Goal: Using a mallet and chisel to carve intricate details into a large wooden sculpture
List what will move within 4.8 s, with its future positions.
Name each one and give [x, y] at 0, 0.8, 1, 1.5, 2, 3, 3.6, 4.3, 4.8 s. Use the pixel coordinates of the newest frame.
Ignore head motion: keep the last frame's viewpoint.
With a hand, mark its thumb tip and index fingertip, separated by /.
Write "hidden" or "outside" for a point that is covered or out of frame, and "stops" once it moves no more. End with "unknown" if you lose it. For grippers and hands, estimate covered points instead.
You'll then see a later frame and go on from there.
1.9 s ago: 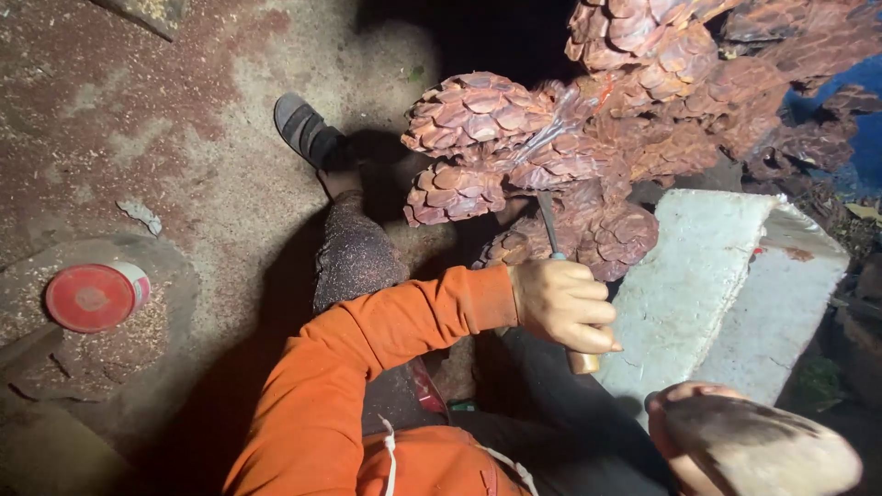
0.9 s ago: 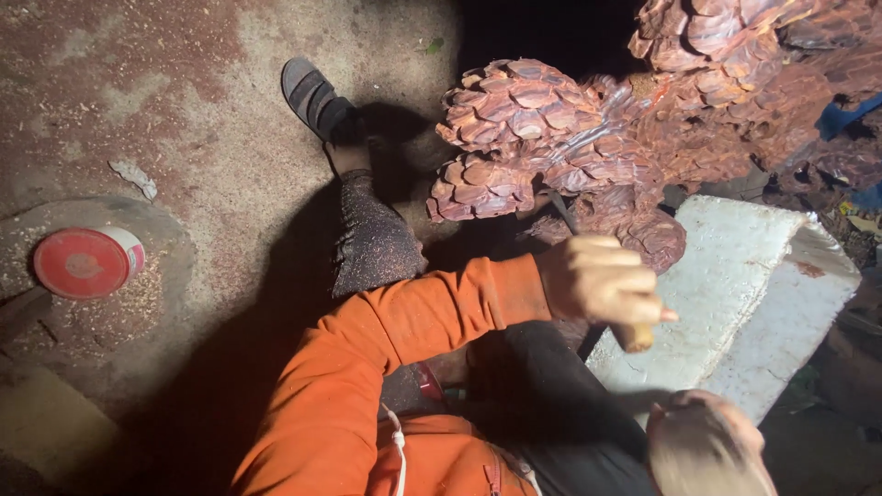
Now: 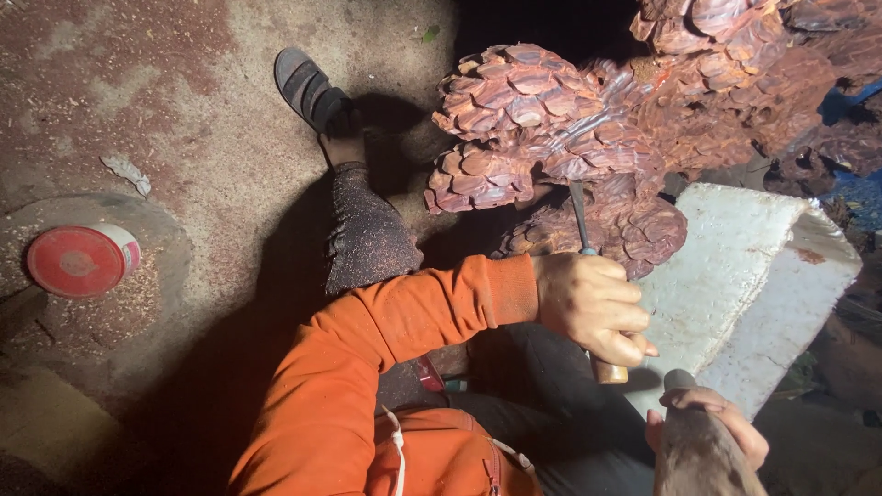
wooden-handled metal chisel: [590, 262] [589, 257] [591, 254] [578, 251] [607, 265] [608, 267] [607, 258] [631, 260] [639, 249]
wooden block mallet: [700, 448] [647, 395] [649, 442] [621, 381] [669, 412] [699, 462] [636, 397] [660, 406] [687, 433]
left hand: [661, 339]/[616, 334] [661, 328]/[613, 322] [660, 327]/[624, 319] [630, 330]/[595, 313] [663, 344]/[637, 333] [663, 331]/[649, 330] [667, 320]/[647, 316] [673, 343]/[663, 327] [702, 341]/[681, 313]
right hand: [653, 415]/[684, 403] [649, 393]/[688, 383] [648, 390]/[692, 385] [638, 387]/[678, 368] [649, 395]/[691, 390] [651, 419]/[677, 415] [634, 392]/[673, 380] [633, 394]/[663, 380] [649, 406]/[663, 393]

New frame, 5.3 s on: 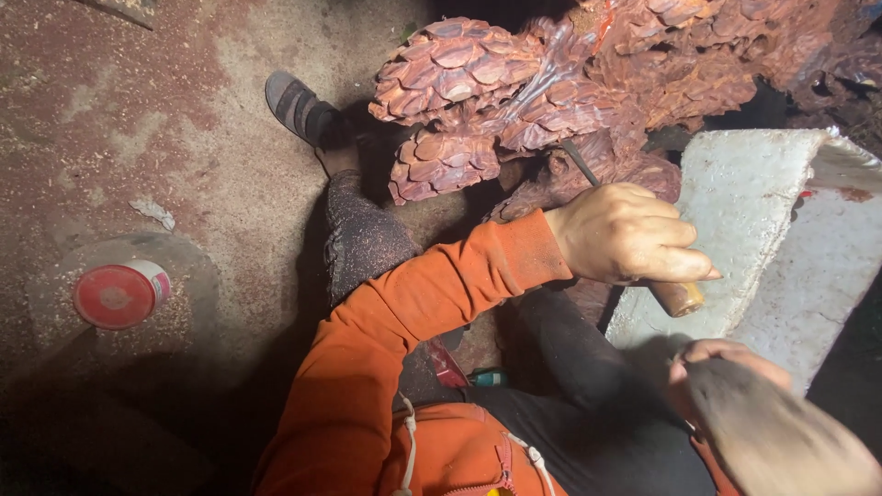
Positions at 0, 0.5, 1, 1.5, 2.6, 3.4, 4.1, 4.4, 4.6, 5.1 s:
wooden-handled metal chisel: [612, 207] [588, 228] [595, 231] [586, 233] [582, 224] [568, 221] [581, 229] [582, 223] [583, 222] [566, 228]
wooden block mallet: [765, 430] [670, 346] [667, 356] [669, 359] [613, 355] [611, 337] [658, 379] [606, 345] [619, 382] [636, 345]
left hand: [695, 283]/[696, 266] [635, 299]/[635, 291] [659, 305]/[643, 295] [646, 295]/[630, 294] [638, 288]/[624, 281] [613, 291]/[606, 286] [664, 291]/[630, 283] [665, 283]/[627, 277] [662, 286]/[626, 279] [623, 296]/[606, 286]
right hand: [684, 357]/[682, 331] [650, 370]/[709, 346] [648, 363]/[709, 339] [647, 368]/[710, 340] [634, 345]/[663, 334] [636, 336]/[669, 318] [644, 351]/[671, 348] [631, 339]/[667, 326] [633, 334]/[672, 328] [635, 337]/[688, 323]

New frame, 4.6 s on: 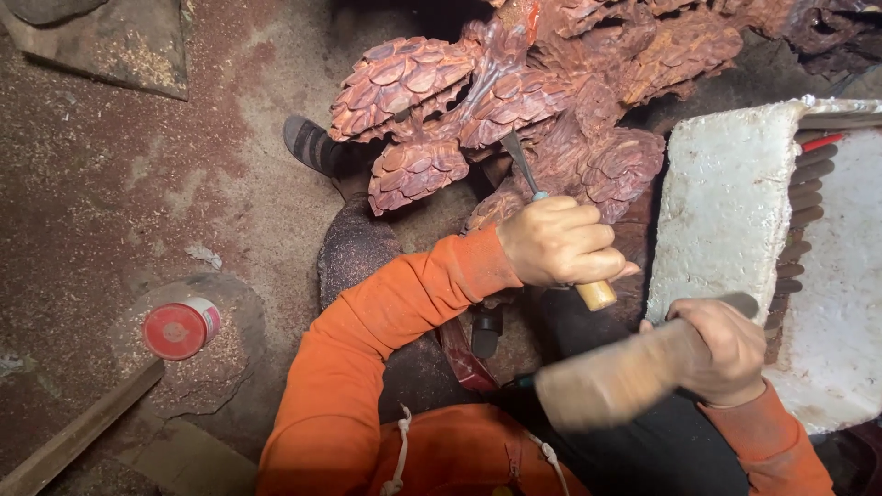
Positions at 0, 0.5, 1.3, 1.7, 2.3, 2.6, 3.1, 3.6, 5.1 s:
wooden-handled metal chisel: [546, 208] [543, 217] [547, 218] [545, 217] [544, 215] [545, 218] [553, 207] [549, 212] [602, 173]
wooden block mallet: [634, 369] [658, 330] [702, 352] [692, 356] [715, 417] [698, 411] [675, 390] [634, 328] [745, 285]
left hand: [634, 260]/[597, 258] [611, 277]/[592, 269] [619, 297]/[585, 291] [618, 293]/[570, 290] [627, 276]/[582, 284] [626, 283]/[593, 285] [646, 256]/[611, 265] [606, 273]/[595, 273] [698, 228]/[682, 219]
right hand: [647, 318]/[682, 306] [658, 322]/[709, 300] [673, 331]/[715, 313] [669, 334]/[694, 324] [672, 352]/[716, 343] [664, 350]/[708, 340] [661, 339]/[701, 323] [653, 331]/[688, 311] [683, 327]/[724, 297]

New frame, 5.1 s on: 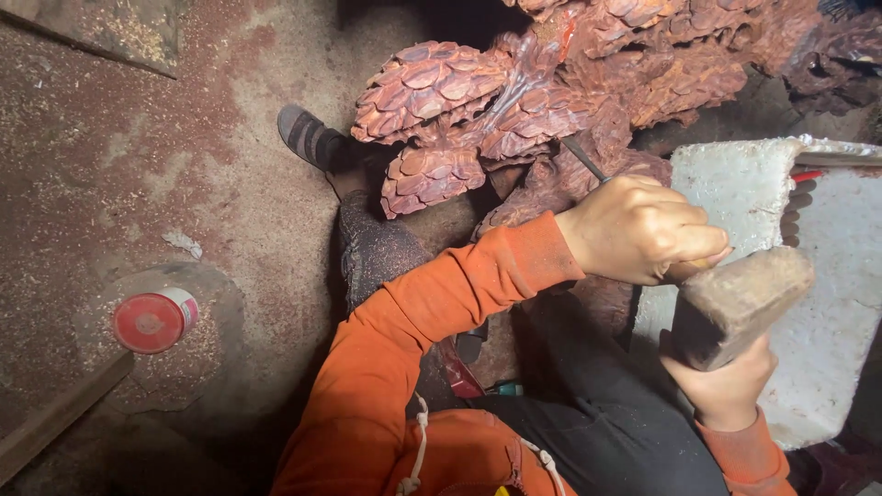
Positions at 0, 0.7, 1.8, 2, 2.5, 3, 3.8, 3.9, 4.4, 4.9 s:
wooden-handled metal chisel: [620, 197] [584, 231] [615, 201] [590, 217] [589, 221] [587, 219] [579, 215] [586, 212] [582, 226] [586, 213]
wooden block mallet: [733, 309] [730, 306] [714, 314] [688, 314] [759, 327] [763, 350] [669, 352] [686, 393] [689, 327] [696, 378]
left hand: [712, 261]/[697, 250] [635, 307]/[638, 285] [696, 265]/[682, 259] [638, 272]/[645, 268] [669, 285]/[649, 287] [671, 280]/[655, 276] [657, 275]/[651, 271] [671, 280]/[653, 271] [648, 278]/[643, 279] [688, 263]/[632, 263]
right hand: [672, 345]/[713, 319] [665, 342]/[734, 307] [681, 341]/[691, 317] [655, 349]/[716, 310] [673, 347]/[710, 324] [697, 340]/[725, 322] [655, 352]/[695, 337] [657, 354]/[693, 340] [656, 347]/[717, 321] [680, 356]/[694, 345]

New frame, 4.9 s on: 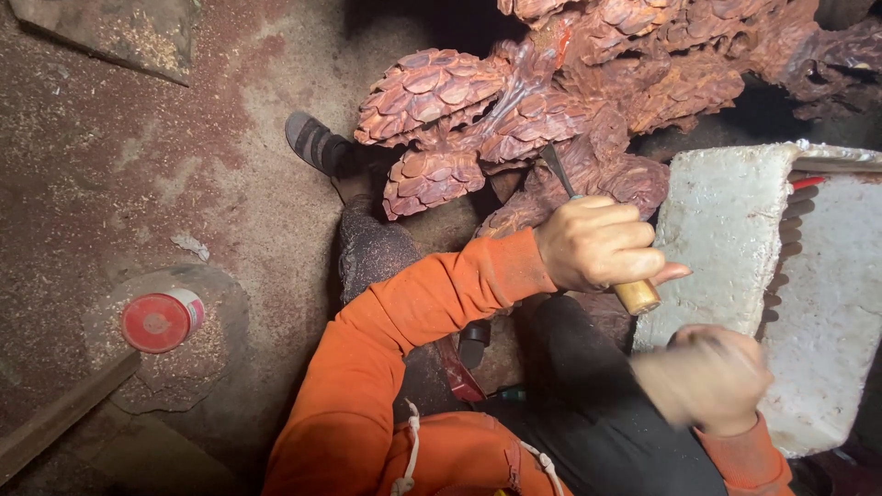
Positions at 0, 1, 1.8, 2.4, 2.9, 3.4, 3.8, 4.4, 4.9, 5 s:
wooden-handled metal chisel: [584, 212] [609, 205] [609, 201] [606, 196] [618, 182] [620, 200] [614, 198] [608, 209] [624, 227] [618, 211]
wooden block mallet: [696, 382] [772, 338] [797, 357] [798, 357] [745, 298] [800, 333] [807, 363] [747, 297] [769, 311] [774, 313]
left hand: [683, 261]/[629, 261] [701, 275]/[677, 263] [712, 260]/[687, 251] [697, 249]/[700, 241] [715, 233]/[708, 230] [702, 261]/[710, 256] [706, 258]/[707, 250] [686, 296]/[682, 263] [682, 301]/[691, 289] [682, 287]/[686, 279]
right hand: [680, 359]/[693, 349] [673, 353]/[691, 343] [676, 355]/[698, 341] [675, 350]/[719, 328] [679, 352]/[730, 324] [694, 351]/[723, 336] [684, 349]/[719, 327] [677, 346]/[740, 318] stops

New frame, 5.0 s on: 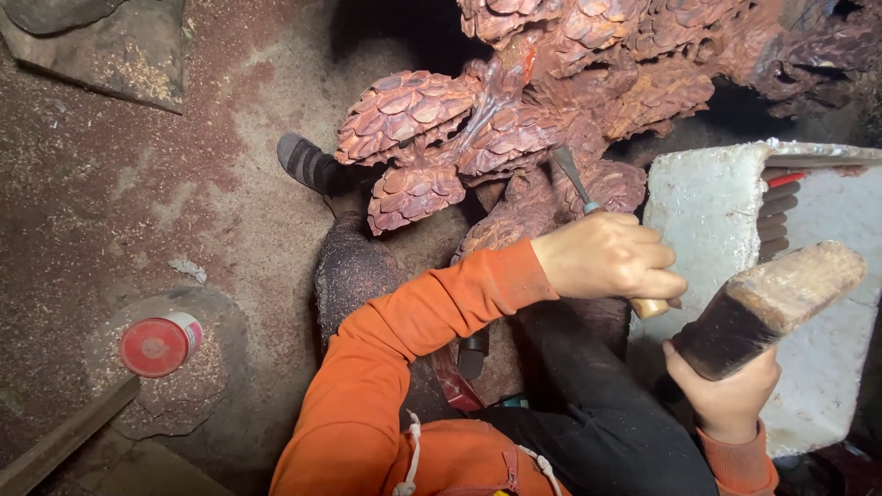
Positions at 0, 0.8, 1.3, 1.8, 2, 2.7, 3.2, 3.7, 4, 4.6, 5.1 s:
wooden-handled metal chisel: [597, 218] [590, 216] [578, 212] [576, 208] [576, 206] [598, 242] [596, 214] [594, 212] [601, 200] [599, 215] [594, 233]
wooden block mallet: [762, 310] [770, 311] [775, 370] [728, 380] [742, 376] [741, 324] [768, 328] [794, 361] [729, 317] [716, 307] [745, 323]
left hand: [664, 290]/[666, 282] [697, 274]/[656, 263] [680, 260]/[639, 254] [671, 253]/[638, 252] [673, 253]/[648, 250] [666, 284]/[674, 275] [678, 285]/[646, 273] [681, 277]/[643, 269] [679, 257]/[675, 250] [652, 274]/[647, 265] [663, 290]/[664, 291]
right hand: [671, 347]/[730, 322] [674, 348]/[713, 330] [684, 372]/[688, 344] [669, 355]/[699, 342] [678, 362]/[698, 341] [675, 345]/[733, 315] [680, 355]/[733, 327] [681, 359]/[709, 349] [666, 347]/[703, 329] [660, 352]/[704, 319] [664, 355]/[690, 333]

